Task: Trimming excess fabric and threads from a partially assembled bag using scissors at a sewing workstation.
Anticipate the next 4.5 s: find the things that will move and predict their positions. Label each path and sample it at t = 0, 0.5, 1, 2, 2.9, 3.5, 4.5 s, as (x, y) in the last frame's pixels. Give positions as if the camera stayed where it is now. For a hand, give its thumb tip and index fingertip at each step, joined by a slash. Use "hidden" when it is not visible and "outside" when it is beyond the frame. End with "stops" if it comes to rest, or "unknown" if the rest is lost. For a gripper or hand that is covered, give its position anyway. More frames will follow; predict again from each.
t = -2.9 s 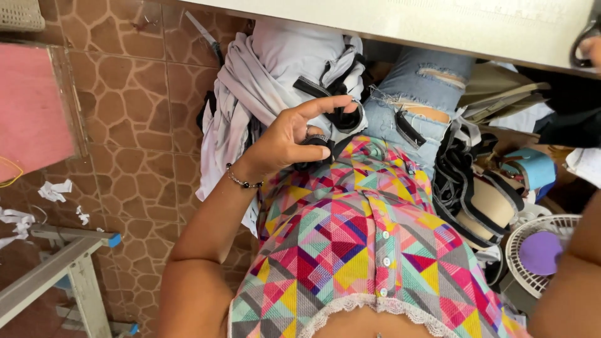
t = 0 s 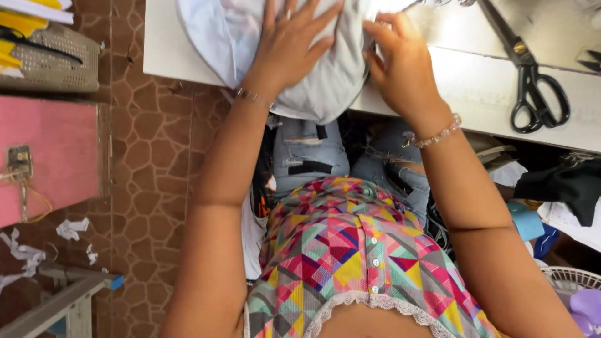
large black tailor's scissors: (524, 61) (528, 88) (530, 101) (379, 173) (567, 53) (578, 42) (578, 42)
white printed fabric piece with black trim: (282, 52) (298, 75) (303, 84) (308, 91) (282, 43) (259, 29) (178, 35)
left hand: (332, 38)/(342, 3) (315, 127)/(317, 140) (312, 130)/(314, 125) (313, 141)/(321, 151) (415, 32)/outside (237, 16)/(256, 27) outside

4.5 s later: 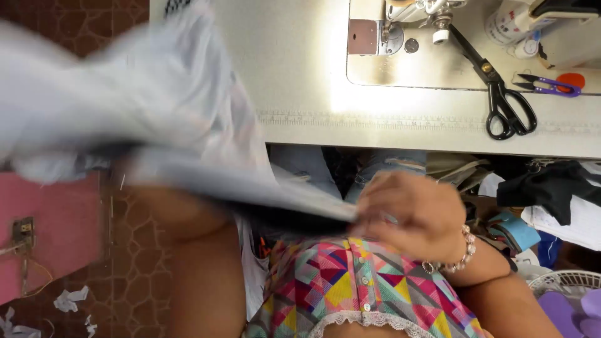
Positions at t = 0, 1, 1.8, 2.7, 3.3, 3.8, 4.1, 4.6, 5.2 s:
large black tailor's scissors: (490, 77) (490, 77) (499, 108) (441, 202) (404, 188) (401, 191) (399, 180) (396, 170) (414, 163)
white printed fabric piece with black trim: (169, 122) (275, 101) (275, 107) (275, 116) (267, 128) (266, 124) (270, 118) (279, 105) (277, 95)
left hand: (224, 23)/(250, 11) (338, 51)/(334, 52) (372, 149)/(375, 147) (377, 146)/(377, 144) (374, 150)/(375, 150) (373, 151)/(375, 151) (376, 153)/(376, 154) (377, 159)/(379, 158) (378, 181)/(378, 178)
right hand: (361, 223)/(365, 217) (372, 144)/(370, 137) (498, 131)/(513, 113) (456, 251)/(460, 250) (417, 239)/(421, 238) (407, 236)/(420, 245) (409, 224)/(414, 237) (395, 215)/(406, 231) (406, 204)/(416, 224)

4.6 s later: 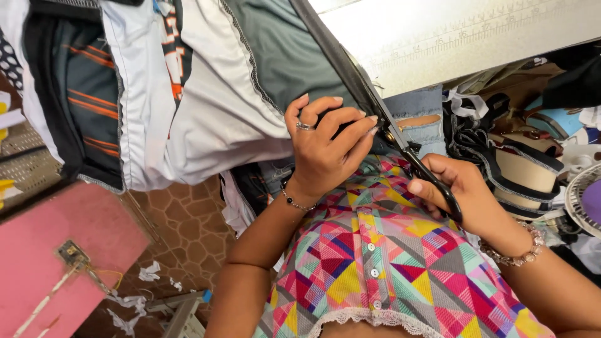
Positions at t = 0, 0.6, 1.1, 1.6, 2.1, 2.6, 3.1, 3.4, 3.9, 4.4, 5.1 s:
large black tailor's scissors: (399, 143) (424, 128) (418, 158) (371, 147) (348, 133) (373, 128) (401, 105) (466, 131) (480, 106) outside outside
white printed fabric piece with black trim: (207, 99) (193, 90) (164, 100) (169, 117) (164, 129) (169, 127) (168, 121) (170, 126) (165, 160) (156, 153) (224, 144)
dark binding strip offcut: hidden hidden outside (335, 14) (335, 14) (335, 14) (335, 14) (335, 14) (358, 103) (383, 190) hidden
left hand: (370, 124)/(372, 123) (378, 161)/(376, 157) (310, 30)/(309, 34) (304, 62)/(283, 44) (301, 63)/(272, 39) (299, 63)/(269, 41) (296, 70)/(285, 52) (292, 65)/(295, 64) (207, 118)/(214, 99) (231, 112)/(228, 114) (187, 152)/(152, 131)
right hand: (409, 184)/(427, 195) (422, 166)/(439, 185) (441, 196)/(451, 206) (420, 170)/(401, 193) (375, 170)/(395, 183) (391, 164)/(427, 173) (417, 141)/(466, 154) (482, 161)/(516, 173) (503, 145)/(524, 138) outside (368, 22)/(360, 11)

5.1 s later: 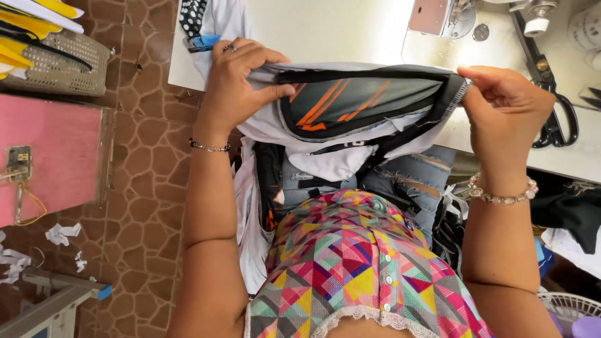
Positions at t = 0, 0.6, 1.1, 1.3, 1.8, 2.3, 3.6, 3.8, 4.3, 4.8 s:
large black tailor's scissors: (543, 73) (543, 73) (543, 73) (543, 73) (549, 97) (523, 159) (464, 178) (465, 172) (454, 164) (448, 154)
white printed fabric piece with black trim: (324, 103) (334, 100) (322, 89) (314, 76) (330, 69) (344, 70) (302, 91) (308, 84) (307, 69) (307, 62)
dark binding strip offcut: (453, 99) (468, 101) (457, 92) (465, 81) (446, 92) stops
left hand: (299, 91)/(287, 64) (308, 72)/(311, 65) unknown
right hand: (464, 76)/(463, 67) (488, 81)/(480, 84) (440, 99)/(441, 116) (437, 101)/(445, 115) (534, 139)/(559, 121) (504, 222)/(506, 206) (475, 223)/(495, 238) (473, 217)/(489, 230) (454, 211)/(483, 222) (445, 198)/(481, 204)

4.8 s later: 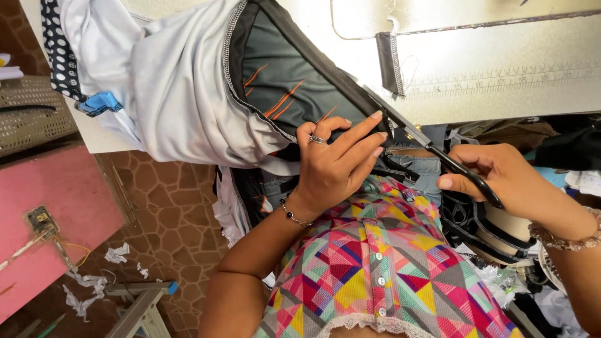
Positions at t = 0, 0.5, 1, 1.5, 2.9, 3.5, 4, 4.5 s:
large black tailor's scissors: (423, 141) (432, 114) (441, 128) (400, 76) (561, 39) (576, 0) stops
white printed fabric piece with black trim: (211, 89) (195, 103) (232, 103) (223, 118) (247, 104) (224, 125) (60, 127) outside
left hand: (377, 143)/(383, 137) (278, 71)/(285, 56) (256, 0)/outside outside outside outside unknown
right hand: (435, 180)/(479, 178) (444, 163)/(477, 177) (450, 181)/(474, 181) (404, 139)/(450, 121) (519, 95)/(565, 108) (344, 115)/(340, 71) unknown

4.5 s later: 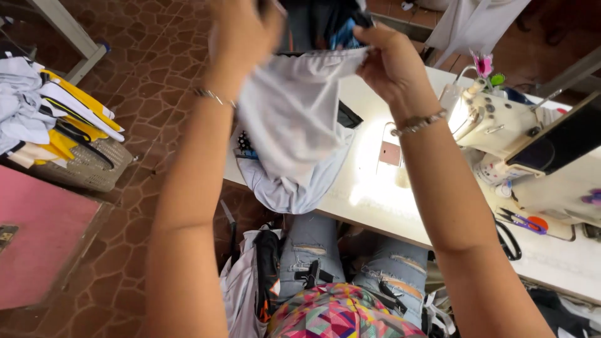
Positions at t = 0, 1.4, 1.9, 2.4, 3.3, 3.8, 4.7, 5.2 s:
white printed fabric piece with black trim: (296, 108) (327, 122) (316, 127) (320, 149) (333, 157) (357, 145) (302, 127) (313, 157)
right hand: (354, 36)/(362, 31) (435, 64)/(432, 49) (405, 115)/(400, 99) (404, 157)/(397, 162) (402, 206)/(396, 209) (359, 196)/(359, 193) (320, 172)/(321, 169) (402, 211)/(402, 195)

